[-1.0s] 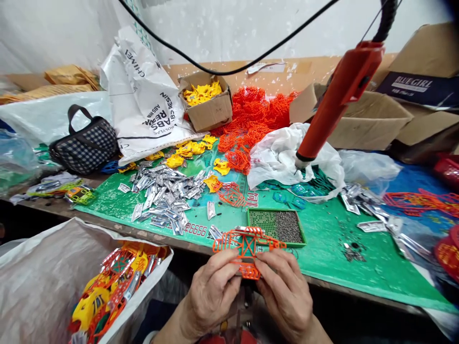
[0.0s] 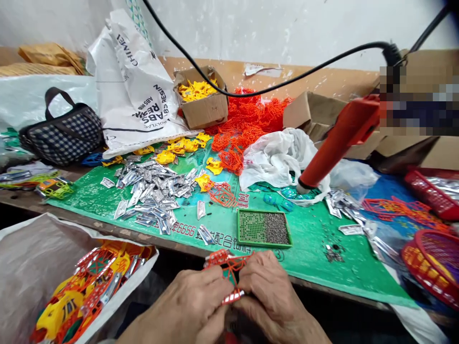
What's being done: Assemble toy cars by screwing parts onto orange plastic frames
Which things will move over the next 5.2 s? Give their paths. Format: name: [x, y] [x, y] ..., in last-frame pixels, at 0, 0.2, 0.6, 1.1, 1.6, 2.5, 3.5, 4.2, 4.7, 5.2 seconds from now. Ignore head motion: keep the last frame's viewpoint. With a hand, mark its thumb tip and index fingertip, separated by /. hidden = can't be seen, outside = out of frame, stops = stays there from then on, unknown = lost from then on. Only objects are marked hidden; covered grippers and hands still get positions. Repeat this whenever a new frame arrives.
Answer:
orange toy car frame with silver sides and teal roof: [229, 274] [232, 279] [224, 263] [221, 251] [226, 243] [229, 244] [227, 244] [227, 245] [223, 238] [227, 239]
red electric screwdriver: [337, 143] [337, 143] [337, 143] [306, 134] [302, 184] [297, 189] [311, 182] [312, 188] [333, 185] [307, 191]
left hand: [223, 293]/[232, 307] [231, 302]/[233, 321] [229, 270]/[237, 267] [225, 251]/[233, 246] [232, 247]/[239, 241] [234, 250]/[241, 245] [237, 249]/[243, 244] [238, 249]/[244, 240] [234, 237]/[239, 229] [230, 233]/[230, 229]
right hand: [237, 289]/[242, 296] [234, 295]/[241, 296] [323, 161]/[355, 130] [277, 157]/[281, 143] [264, 198]/[269, 194] [262, 202]/[268, 201] [262, 206]/[275, 170] [255, 213]/[270, 185] [275, 205]/[289, 180] [267, 205]/[275, 199]

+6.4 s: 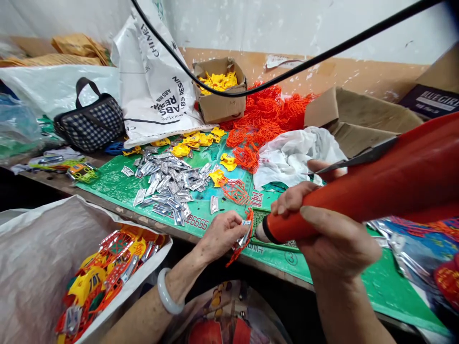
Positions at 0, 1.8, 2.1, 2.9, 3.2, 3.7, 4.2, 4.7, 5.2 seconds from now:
orange toy car frame with silver sides and teal roof: [242, 236] [238, 236] [229, 227] [209, 218] [219, 227] [220, 215] [236, 219] [234, 227] [234, 229]
red electric screwdriver: hidden hidden [359, 149] [380, 93] stops
yellow toy car hood: [218, 178] [218, 178] [218, 178] [223, 166] [224, 161] [232, 214] [254, 223] [267, 241] [263, 241]
left hand: [253, 227]/[244, 231] [247, 226]/[241, 228] [232, 222]/[228, 218] [205, 222]/[203, 210] [211, 217]/[214, 207] [226, 220]/[228, 203] [232, 237]/[252, 217] [259, 257]/[273, 236] [256, 259]/[269, 238]
right hand: [298, 205]/[311, 179] [276, 216]/[283, 186] [297, 172]/[321, 159] [208, 183]/[212, 177] [224, 164]/[223, 150] [227, 226]/[229, 200] [244, 244]/[243, 208] [258, 267]/[266, 219] [254, 266]/[264, 220]

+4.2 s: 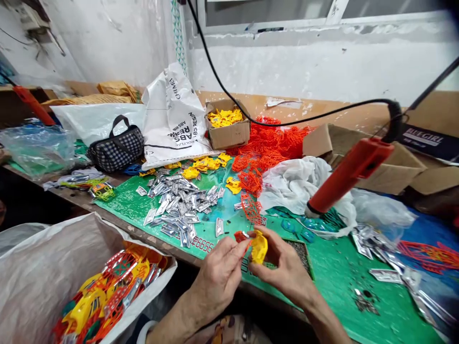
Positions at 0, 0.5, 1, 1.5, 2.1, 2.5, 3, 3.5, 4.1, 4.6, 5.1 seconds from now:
orange toy car frame with silver sides and teal roof: [242, 241] [241, 249] [240, 252] [253, 262] [238, 303] [238, 310] [248, 320] [246, 318] [253, 328] [256, 332] [258, 341]
red electric screwdriver: [348, 177] [348, 177] [348, 177] [348, 177] [348, 177] [348, 177] [348, 177] [332, 161] [348, 217] [340, 220] [338, 221]
yellow toy car hood: [259, 247] [275, 265] [272, 266] [265, 259] [252, 261] [252, 266] [259, 274] [255, 271] [260, 278] [264, 283] [264, 291]
left hand: [238, 260]/[258, 239] [264, 282]/[277, 260] [262, 286]/[274, 263] [250, 280]/[267, 280] [244, 244]/[248, 263] [257, 275]/[254, 273] [264, 283]/[261, 290] [258, 279]/[259, 286] [264, 287]/[265, 290] [267, 289]/[268, 297] [268, 298]/[269, 311]
right hand: [249, 268]/[249, 231] [263, 293]/[270, 243] [260, 293]/[269, 244] [255, 278]/[251, 237] [247, 253]/[247, 265] [249, 257]/[248, 274] [351, 187]/[384, 166] [297, 177]/[301, 166] [296, 225]/[305, 225] [294, 227]/[300, 229] [291, 229]/[298, 230]

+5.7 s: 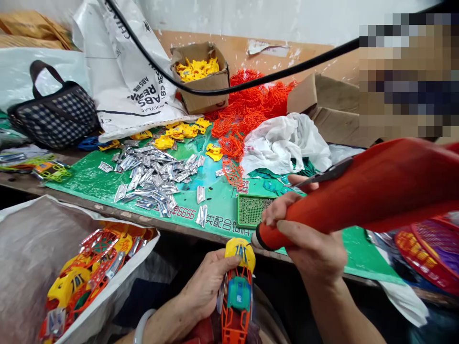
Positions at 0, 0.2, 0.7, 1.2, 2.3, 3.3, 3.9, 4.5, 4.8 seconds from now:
orange toy car frame with silver sides and teal roof: [237, 298] [237, 300] [237, 299] [236, 300] [237, 286] stops
red electric screwdriver: [355, 194] [356, 198] [340, 204] [323, 201] [315, 175] [366, 195] [353, 213] [358, 221] [371, 179]
left hand: [248, 257]/[249, 262] [247, 258]/[249, 261] [246, 258]/[248, 262] [246, 258]/[247, 261] [246, 251]/[247, 259] [246, 250]/[247, 253] [246, 250]/[247, 252] [246, 248]/[246, 251] [248, 253]/[253, 255]
right hand: [277, 220]/[291, 185] [268, 222]/[276, 207] [257, 230]/[264, 223] [249, 229]/[258, 228] [270, 190]/[276, 192] [291, 218]/[307, 185] [277, 237]/[282, 213] [266, 241]/[282, 203] [288, 199]/[303, 188]

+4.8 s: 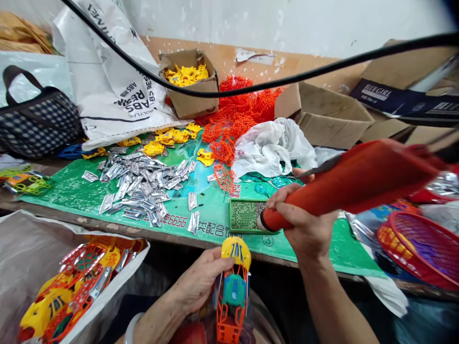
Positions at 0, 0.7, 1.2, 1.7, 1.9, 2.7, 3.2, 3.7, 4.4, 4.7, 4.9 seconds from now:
orange toy car frame with silver sides and teal roof: [233, 294] [234, 291] [231, 288] [231, 286] [230, 286] [230, 286] [230, 286] [230, 286] [227, 277] [119, 290] [8, 278]
red electric screwdriver: [348, 183] [308, 183] [307, 184] [306, 184] [318, 179] [321, 197] [318, 199] [321, 217] [218, 194] [178, 185] [55, 165]
yellow toy car hood: [236, 252] [235, 250] [237, 247] [236, 247] [236, 247] [233, 245] [233, 244] [233, 245] [233, 248] [120, 237] [2, 243]
left hand: [240, 259]/[246, 261] [236, 253]/[237, 259] [235, 248]/[238, 252] [232, 246]/[234, 250] [232, 245]/[234, 250] [232, 246]/[236, 247] [233, 247]/[238, 247] [232, 247]/[235, 247] [232, 254]/[233, 252] [126, 249]/[143, 234] [6, 264]/[40, 240]
right hand: [276, 204]/[289, 192] [263, 198]/[268, 202] [262, 199]/[268, 201] [261, 199]/[268, 201] [268, 198]/[276, 197] [250, 225]/[262, 200] [249, 226]/[259, 204] [243, 234]/[255, 209] unknown

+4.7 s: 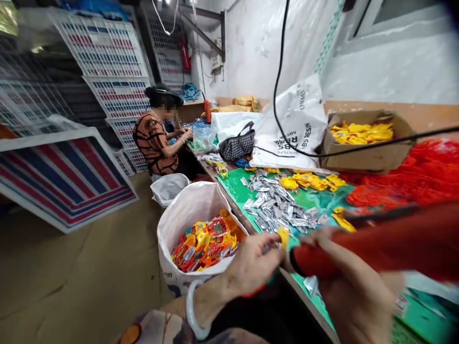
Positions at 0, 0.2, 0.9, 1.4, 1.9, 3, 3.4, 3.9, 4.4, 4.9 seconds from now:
orange toy car frame with silver sides and teal roof: [269, 272] [228, 213] hidden hidden hidden hidden hidden hidden hidden hidden
red electric screwdriver: [377, 244] [282, 176] hidden hidden hidden hidden hidden hidden hidden hidden
yellow toy car hood: [283, 238] [235, 197] hidden hidden hidden hidden hidden hidden hidden hidden
bare orange toy car frame: [388, 264] [388, 264] [388, 264] [370, 237] [351, 288] [376, 320] [347, 290] [350, 316] [361, 312] [368, 297]
teal toy car roof: hidden hidden outside outside outside [417, 306] [390, 317] [393, 329] [407, 336] [406, 331]
left hand: [289, 251]/[295, 249] [234, 207]/[240, 204] [356, 278]/[356, 283] [376, 236]/[371, 231] [370, 301]/[358, 284] [344, 281]/[365, 301] [346, 274]/[347, 248] [358, 274]/[370, 296] [372, 302]/[360, 279] [383, 305]/[377, 292]
right hand: [303, 219]/[313, 210] [251, 188]/[256, 189] outside outside outside [411, 303]/[400, 285] [366, 317]/[360, 280] [363, 322]/[361, 290] [375, 326]/[381, 315] [373, 316]/[397, 318]

